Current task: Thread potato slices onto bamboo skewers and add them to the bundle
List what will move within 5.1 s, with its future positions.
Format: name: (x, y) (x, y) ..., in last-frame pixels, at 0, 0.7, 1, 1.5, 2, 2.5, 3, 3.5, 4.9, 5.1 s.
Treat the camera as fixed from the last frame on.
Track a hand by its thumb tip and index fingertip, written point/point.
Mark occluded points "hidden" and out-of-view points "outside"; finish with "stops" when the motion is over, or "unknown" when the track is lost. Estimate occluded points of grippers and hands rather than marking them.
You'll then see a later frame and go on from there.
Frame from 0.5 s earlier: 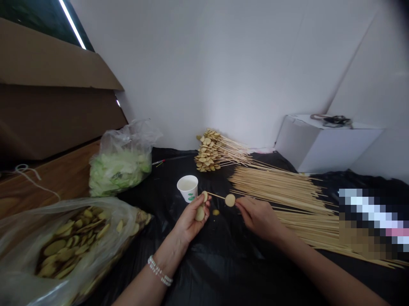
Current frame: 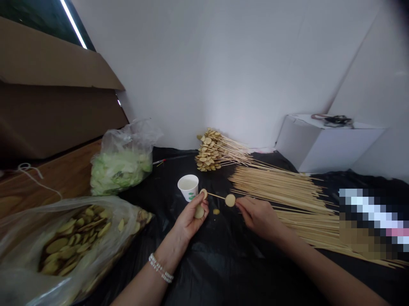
bamboo skewer with a potato slice: (228, 200) (227, 201) (227, 202) (226, 205) (227, 205) (226, 208) (225, 202) (225, 205) stops
left hand: (203, 195)/(203, 192) (201, 194)/(200, 193) (203, 196)/(200, 195) (205, 195)/(201, 196) (207, 197)/(201, 198) (208, 198)/(202, 199) (204, 192)/(202, 195) (206, 195)/(205, 197) (210, 196)/(208, 199) (210, 197)/(209, 199)
right hand: (240, 205)/(236, 208) (240, 207)/(236, 210) (240, 209)/(236, 212) (239, 210)/(236, 215) (239, 210)/(237, 216) (235, 212)/(237, 221) (237, 208)/(236, 212) (238, 209)/(239, 217) (235, 212)/(236, 220) (236, 211)/(235, 219)

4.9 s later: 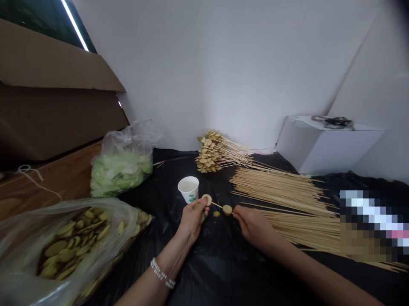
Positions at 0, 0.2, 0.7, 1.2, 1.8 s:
right hand: (236, 214)/(236, 222) (237, 213)/(235, 221) (235, 215)/(235, 223) (233, 211)/(229, 217) (233, 214)/(231, 221)

